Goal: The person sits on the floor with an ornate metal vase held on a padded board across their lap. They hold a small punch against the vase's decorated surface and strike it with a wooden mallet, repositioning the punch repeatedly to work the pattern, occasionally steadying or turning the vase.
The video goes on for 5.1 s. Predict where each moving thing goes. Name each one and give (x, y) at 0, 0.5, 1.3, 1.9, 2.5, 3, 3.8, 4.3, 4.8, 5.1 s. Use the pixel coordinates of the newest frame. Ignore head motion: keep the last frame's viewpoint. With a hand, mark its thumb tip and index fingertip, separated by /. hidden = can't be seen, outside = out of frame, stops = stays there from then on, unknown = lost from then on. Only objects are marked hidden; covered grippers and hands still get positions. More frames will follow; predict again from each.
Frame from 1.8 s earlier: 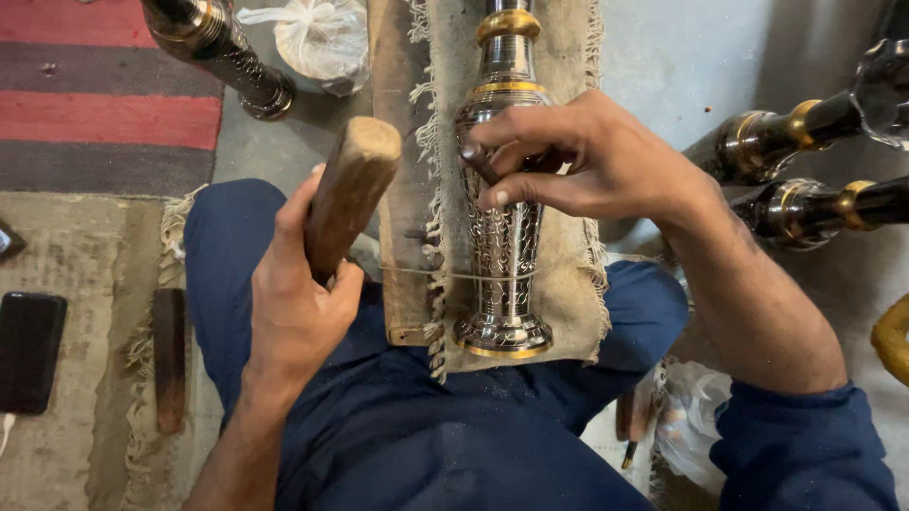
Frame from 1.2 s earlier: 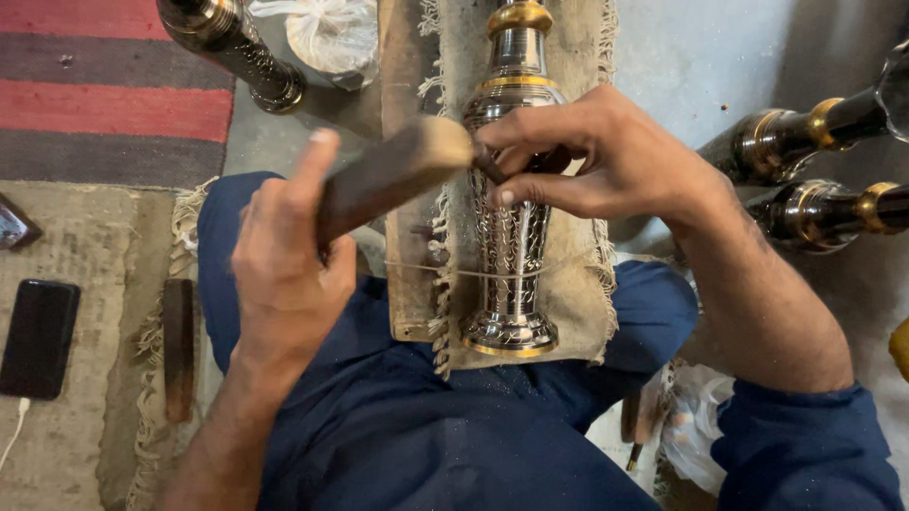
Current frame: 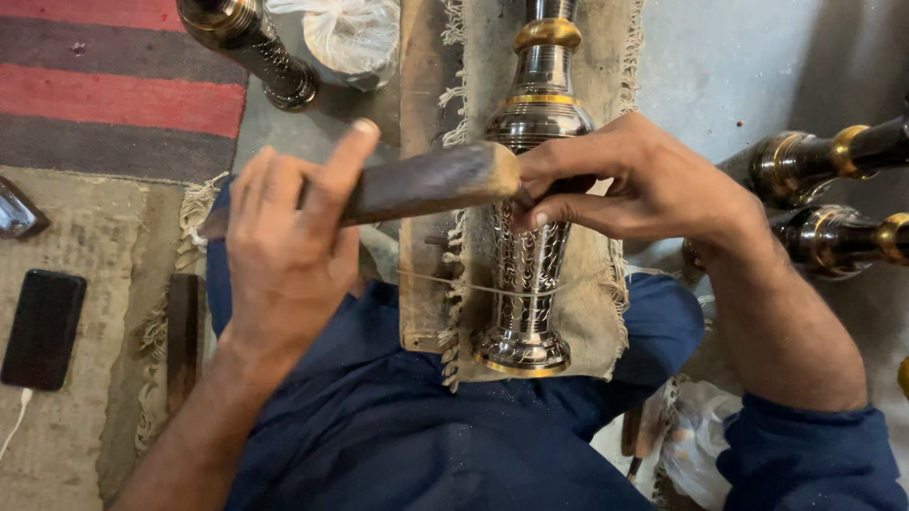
wooden mallet stick: (362, 196) (338, 173) (330, 204) (345, 218) (343, 272) (343, 272) (380, 197) (368, 53) (419, 65) (479, 62)
small dark metal punch: (521, 199) (520, 196) (496, 205) (673, 119) (652, 203) (683, 285) (594, 207) (600, 209) (613, 195) (606, 203)
engraved metal vase with gold bands: (535, 196) (535, 196) (535, 196) (535, 196) (525, 180) (528, 183) (538, 189) stops
left hand: (340, 221)/(360, 146) (357, 211)/(300, 109) (348, 229)/(313, 167) (342, 270)/(326, 205) (557, 387)/(602, 366) (547, 383)/(569, 379) (363, 257)/(366, 199) (395, 71)/(503, 10) (375, 91)/(467, 10) (401, 104)/outside
right hand: (541, 223)/(505, 187) (547, 216)/(511, 183) (525, 228)/(480, 186) (644, 149)/(650, 118) (642, 206)/(648, 196) (681, 286)/(699, 268) (573, 217)/(609, 179) (577, 216)/(621, 182) (588, 205)/(633, 177) (582, 214)/(634, 182)

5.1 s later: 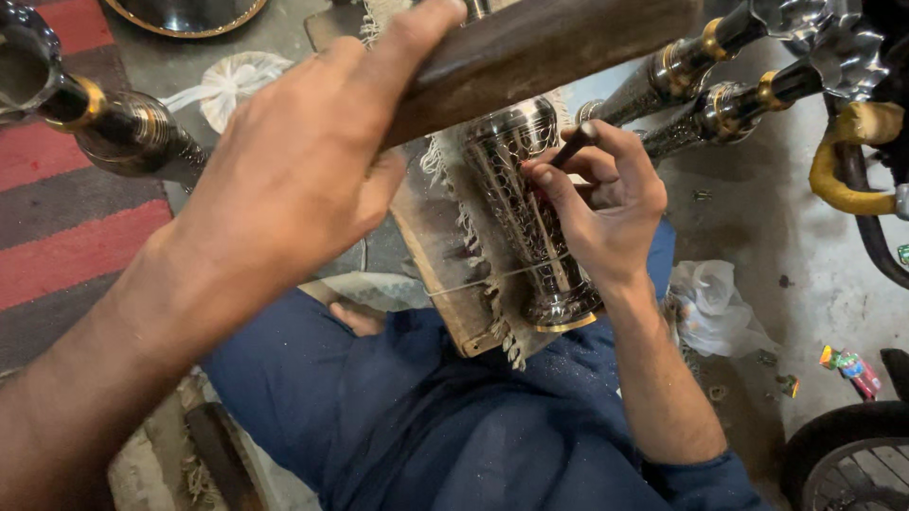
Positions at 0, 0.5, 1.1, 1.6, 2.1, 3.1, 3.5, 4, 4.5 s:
wooden mallet stick: (454, 82) (388, 98) (416, 100) (439, 78) (404, 113) (347, 118) (356, 88) (451, 62) (364, 82)
small dark metal punch: (564, 153) (564, 152) (558, 154) (561, 150) (576, 134) (565, 135) (560, 140) (559, 138) (552, 142)
left hand: (375, 147)/(440, 25) (369, 132)/(451, 23) (386, 132)/(446, 26) (362, 99)/(433, 28) (409, 193)/(394, 105) (324, 147)/(377, 57) (361, 113)/(429, 8) (367, 133)/(427, 11) (363, 108)/outside
right hand: (547, 171)/(580, 125) (550, 163)/(578, 123) (546, 166)/(567, 130) (544, 169)/(565, 123) (555, 151)/(572, 108) (548, 148)/(570, 111) (545, 152)/(568, 113) (544, 155)/(564, 119) (539, 158)/(560, 110)

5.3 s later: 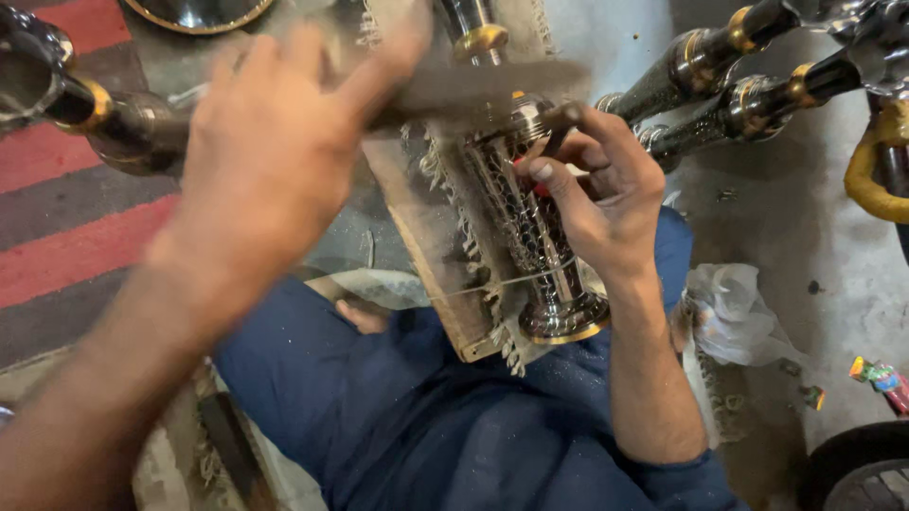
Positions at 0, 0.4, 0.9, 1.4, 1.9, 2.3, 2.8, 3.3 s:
wooden mallet stick: (369, 102) (334, 148) (391, 108) (443, 23) (393, 50) (436, 27) (387, 47) (353, 60)
small dark metal punch: (555, 141) (607, 122) (573, 127) (560, 126) (557, 123) (554, 125) (552, 125) (541, 132)
left hand: (332, 113)/(409, 27) (433, 207)/(409, 210) (402, 217)/(372, 128) (399, 115)/outside (372, 93)/outside (378, 93)/outside (360, 88)/outside (336, 68)/outside
right hand: (538, 163)/(555, 116) (589, 136)/(620, 90) (555, 144)/(584, 87) (541, 146)/(568, 98) (535, 144)/(559, 97) (535, 148)/(558, 96) (533, 149)/(553, 95) (527, 153)/(541, 98)

